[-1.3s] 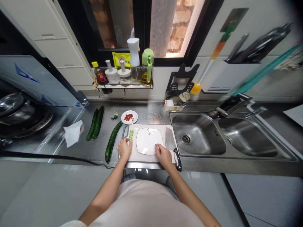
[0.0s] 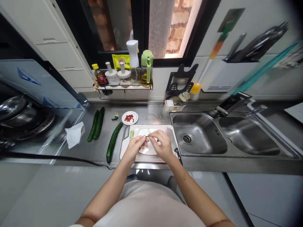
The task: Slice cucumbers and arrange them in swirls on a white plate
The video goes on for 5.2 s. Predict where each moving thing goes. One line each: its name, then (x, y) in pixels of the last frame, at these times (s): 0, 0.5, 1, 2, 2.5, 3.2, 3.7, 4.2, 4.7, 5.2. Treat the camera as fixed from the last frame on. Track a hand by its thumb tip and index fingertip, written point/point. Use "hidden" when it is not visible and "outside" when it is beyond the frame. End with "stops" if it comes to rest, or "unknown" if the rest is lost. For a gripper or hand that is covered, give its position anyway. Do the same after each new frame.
thin cucumber slice: (147, 137) (147, 135) (146, 134) (148, 133) stops
left hand: (146, 136)/(147, 141) (147, 135)/(145, 139) (147, 135)/(146, 138) (149, 134)/(147, 134) (149, 133)/(148, 133) (150, 131)/(147, 130) (147, 133)/(147, 131) (146, 132)/(147, 131) (147, 133)/(149, 133) (147, 133)/(150, 133)
right hand: (151, 138)/(148, 137) (150, 139)/(147, 138) (149, 138)/(148, 141) (150, 136)/(149, 137) (152, 136)/(151, 137) (153, 132)/(152, 133) (152, 131)/(151, 132) (153, 130)/(153, 131) stops

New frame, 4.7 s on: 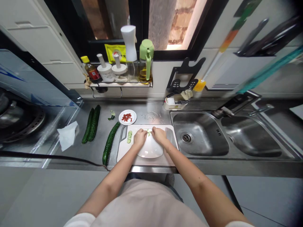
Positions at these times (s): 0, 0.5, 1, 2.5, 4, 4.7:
thin cucumber slice: (129, 141) (129, 141) (129, 141) (129, 141) (128, 141) (137, 141)
left hand: (146, 133)/(148, 134) (146, 134)/(148, 133) (145, 133)/(147, 132) (143, 135)/(145, 133) (129, 142)/(127, 141) (137, 140)/(136, 139)
right hand: (152, 131)/(153, 131) (152, 131)/(153, 131) (153, 131)/(154, 131) (154, 133)/(155, 132) (162, 151)/(162, 154) (157, 147)/(157, 149)

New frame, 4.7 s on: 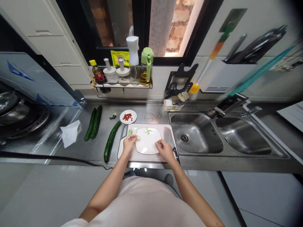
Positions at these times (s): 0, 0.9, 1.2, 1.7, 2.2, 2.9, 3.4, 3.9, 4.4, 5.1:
thin cucumber slice: (138, 137) (149, 132) (147, 133) (148, 134) (148, 134) (152, 136) (155, 139) stops
left hand: (138, 137)/(136, 136) (144, 132)/(144, 136) (145, 131)/(148, 139) (148, 134)/(146, 133) (148, 135)/(144, 130) (152, 136)/(151, 133) (156, 139)/(154, 136) (156, 138)/(156, 136) (153, 138)/(155, 137) (152, 142)/(157, 139)
right hand: (157, 143)/(156, 145) (151, 132)/(150, 133) (152, 134)/(150, 134) (151, 136)/(149, 135) (150, 138)/(148, 138) (153, 138)/(154, 141) (156, 140)/(156, 142) stops

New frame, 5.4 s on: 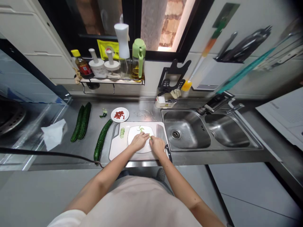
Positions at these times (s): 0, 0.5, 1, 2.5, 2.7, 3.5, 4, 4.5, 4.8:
left hand: (146, 139)/(150, 136) (146, 139)/(150, 137) (146, 140)/(151, 137) (147, 140)/(151, 137) (147, 140)/(151, 137) (148, 140)/(151, 137) (146, 140)/(151, 137) (130, 141)/(133, 138) (121, 140)/(122, 136)

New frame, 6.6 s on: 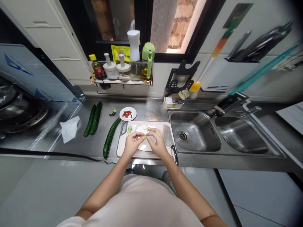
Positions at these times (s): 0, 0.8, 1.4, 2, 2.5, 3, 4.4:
thin cucumber slice: (145, 136) (147, 136) (147, 136) (148, 136) (149, 134) (152, 133) (156, 135)
left hand: (145, 136)/(144, 136) (146, 137)/(145, 140) (148, 139)/(146, 138) (150, 137)/(148, 137) (150, 136)/(148, 133) (152, 133)/(150, 130) (155, 137)/(156, 136)
right hand: (148, 136)/(146, 135) (151, 139)/(148, 138) (149, 140)/(149, 141) (149, 137)/(150, 141) (150, 136)/(151, 139) (152, 133)/(154, 134) (159, 134)/(158, 135)

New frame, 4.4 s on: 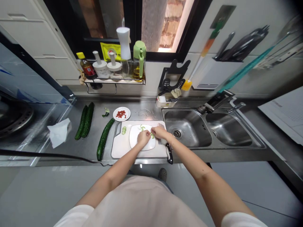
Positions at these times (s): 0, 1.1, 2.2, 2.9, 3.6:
right hand: (153, 132)/(153, 133) (156, 131)/(155, 131) (153, 139)/(151, 135) (153, 140)/(152, 138) (152, 138)/(153, 136)

